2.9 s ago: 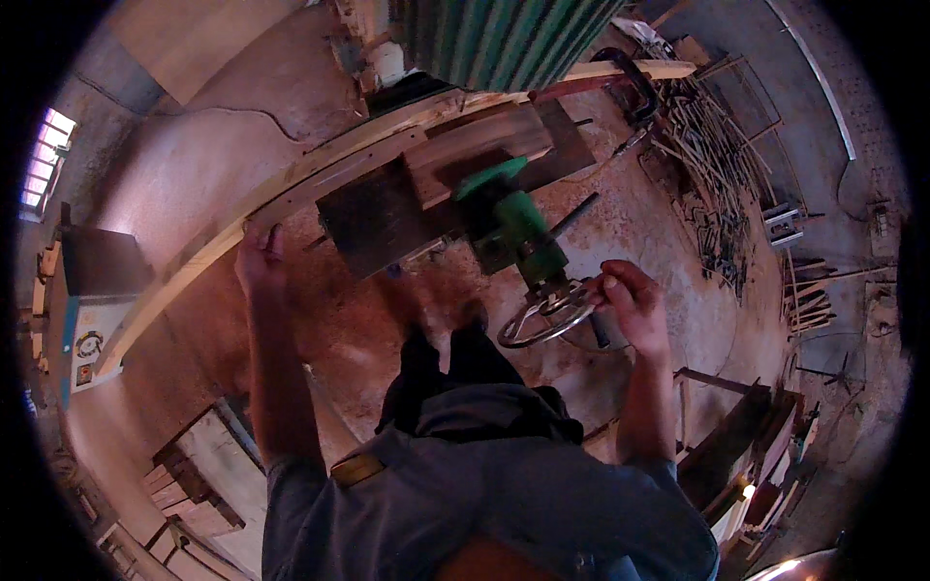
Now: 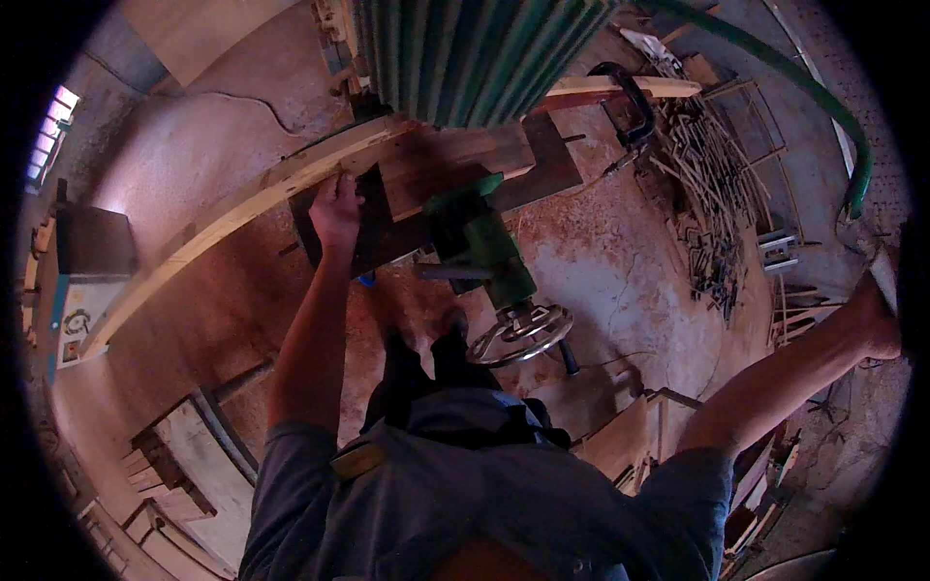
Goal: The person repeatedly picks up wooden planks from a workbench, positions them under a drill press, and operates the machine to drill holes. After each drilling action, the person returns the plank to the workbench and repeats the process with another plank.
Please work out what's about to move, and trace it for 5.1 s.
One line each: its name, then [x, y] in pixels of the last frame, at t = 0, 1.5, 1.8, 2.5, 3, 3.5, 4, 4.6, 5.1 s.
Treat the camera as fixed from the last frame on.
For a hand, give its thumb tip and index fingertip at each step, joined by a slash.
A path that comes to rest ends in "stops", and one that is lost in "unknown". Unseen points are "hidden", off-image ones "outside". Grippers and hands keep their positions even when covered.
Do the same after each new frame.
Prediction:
drilled wooden plank: [395, 142] [393, 136] [402, 129] [396, 141] [255, 224] [292, 418] [286, 517] outside outside
black vise clamp lever: [452, 272] [452, 272] [452, 272] [556, 247] [548, 244] stops
left hand: [347, 177]/[347, 175] [346, 168]/[350, 173] [350, 163]/[349, 171] [350, 167]/[356, 172] [184, 272]/[192, 261] [242, 465]/[235, 437] [303, 511]/[297, 503] outside outside

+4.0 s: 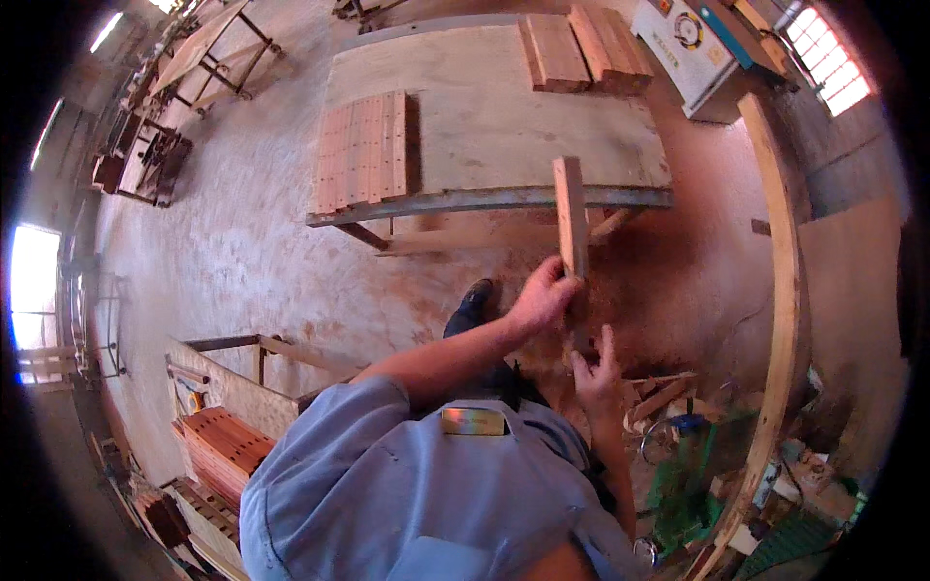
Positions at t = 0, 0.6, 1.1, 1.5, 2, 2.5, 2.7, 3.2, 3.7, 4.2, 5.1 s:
drilled wooden plank: [573, 244] [317, 163] [323, 165] [323, 167] [323, 173] [327, 158] [327, 158] [327, 158] [327, 158] [327, 158] hidden
drilled wooden plank: [538, 51] [538, 51] [538, 51] [538, 51] [538, 51] [538, 51] [538, 51] [541, 53] [550, 108] [602, 251] [754, 417]
left hand: [577, 281]/[578, 271] [325, 169]/[317, 174] [331, 171]/[321, 177] [328, 172]/[320, 176] [323, 176]/[313, 179] [452, 97]/[448, 93] [540, 87]/[535, 92] [548, 92]/[548, 97] [539, 165]/[550, 174] [555, 179]/[566, 191] [771, 341]/[770, 346]
right hand: [579, 354]/[607, 329] [573, 325]/[584, 317] [567, 301]/[574, 298] [564, 303]/[571, 300] [555, 305]/[561, 302] [566, 319]/[568, 322] [570, 348]/[572, 354] [561, 376]/[562, 377] [574, 236]/[579, 240] [598, 329]/[615, 311] [639, 552]/[637, 547]

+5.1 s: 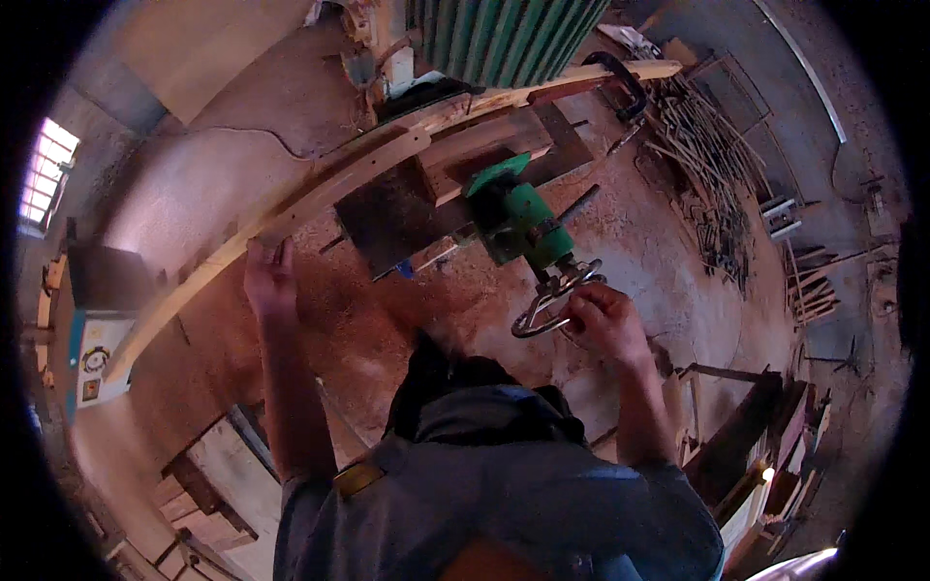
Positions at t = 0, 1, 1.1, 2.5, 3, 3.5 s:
drilled wooden plank: [341, 182] [433, 134] [434, 133] [430, 126] [423, 132] [424, 133]
left hand: [248, 249]/[255, 236] [379, 163]/[377, 171] [379, 163]/[377, 170] [389, 174]/[387, 174] [384, 175]/[378, 171] [385, 177]/[380, 171]
right hand: [578, 301]/[571, 305] [620, 226]/[613, 226] [616, 212]/[608, 213] unknown

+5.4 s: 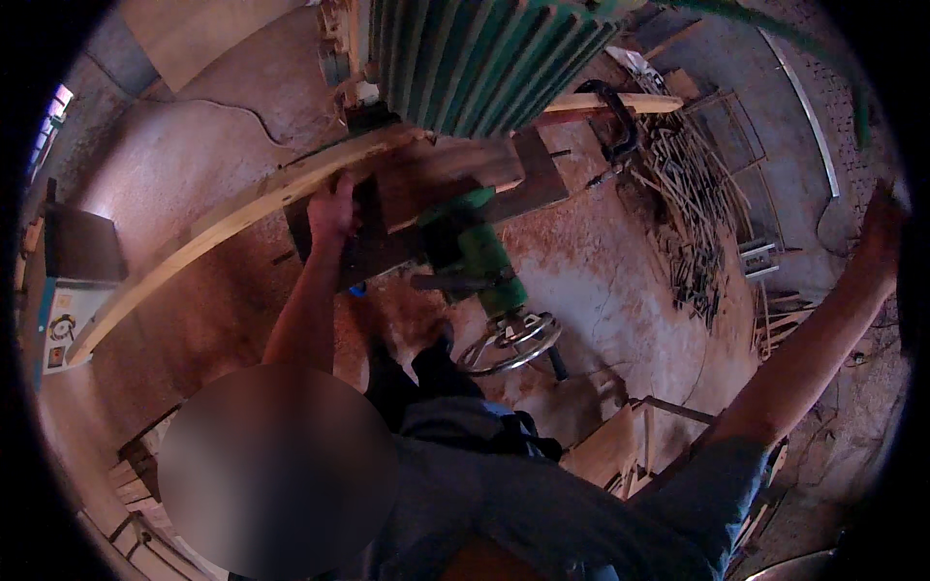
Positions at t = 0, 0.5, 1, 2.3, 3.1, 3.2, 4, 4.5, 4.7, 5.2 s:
drilled wooden plank: [389, 148] [388, 158] [379, 165] [269, 537] outside outside outside outside stops
black vise clamp lever: [446, 282] [448, 283] [538, 251] stops
left hand: [349, 174]/[345, 178] [347, 179]/[341, 177] [322, 190]/[330, 187] [294, 521]/[291, 516] outside outside outside [239, 558]/[237, 553] [191, 509]/[189, 511] [180, 497]/[185, 504]

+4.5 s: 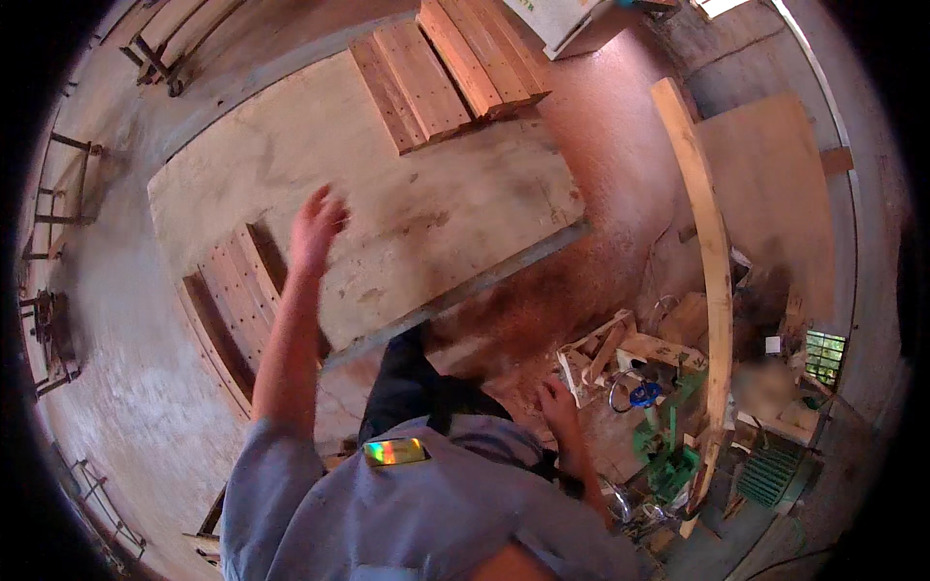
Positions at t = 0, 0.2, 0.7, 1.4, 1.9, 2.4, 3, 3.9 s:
drilled wooden plank: [403, 83] [403, 83] [398, 77] [408, 94] [492, 248] [558, 375] [654, 402] [702, 397]
left hand: [333, 201]/[325, 190] [428, 144]/[413, 129] [435, 123]/[408, 117] [431, 148]/[430, 158] [516, 333]/[519, 321] [486, 267]/[498, 268] [660, 356]/[658, 354] [701, 355]/[696, 349]
right hand: [541, 387]/[541, 384] [550, 411]/[547, 411] [537, 434]/[534, 433] [542, 423]/[540, 421] [511, 346]/[539, 314] [582, 421]/[583, 402] [644, 520]/[642, 516] [645, 528]/[641, 523]

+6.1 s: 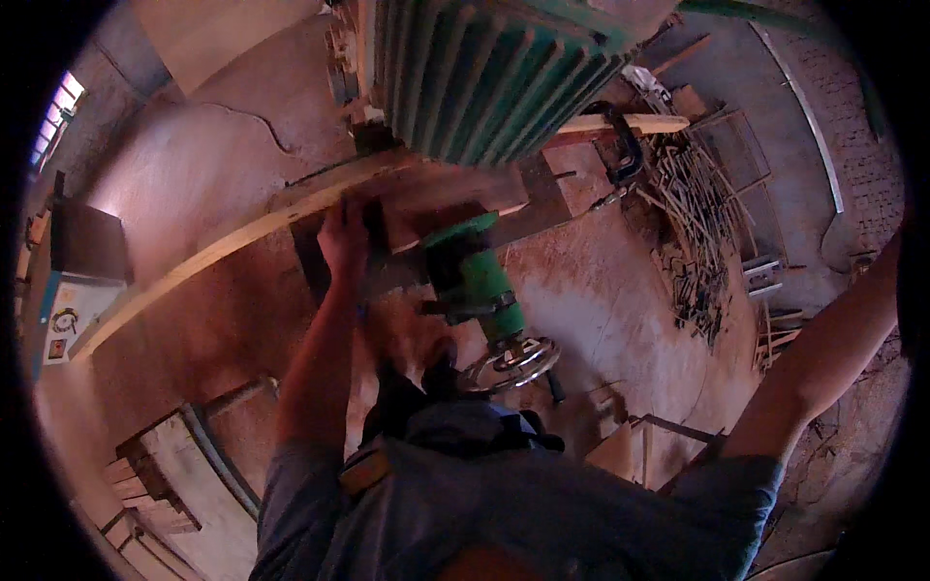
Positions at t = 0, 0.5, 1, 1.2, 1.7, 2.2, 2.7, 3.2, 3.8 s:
long green feed lever with white grip: hidden hidden hidden [822, 216] [782, 252] [732, 275] [729, 277] hidden hidden
black vise clamp lever: [458, 308] [458, 308] [458, 308] [458, 308] [458, 308] [458, 308] [458, 308] [458, 308] [537, 278]

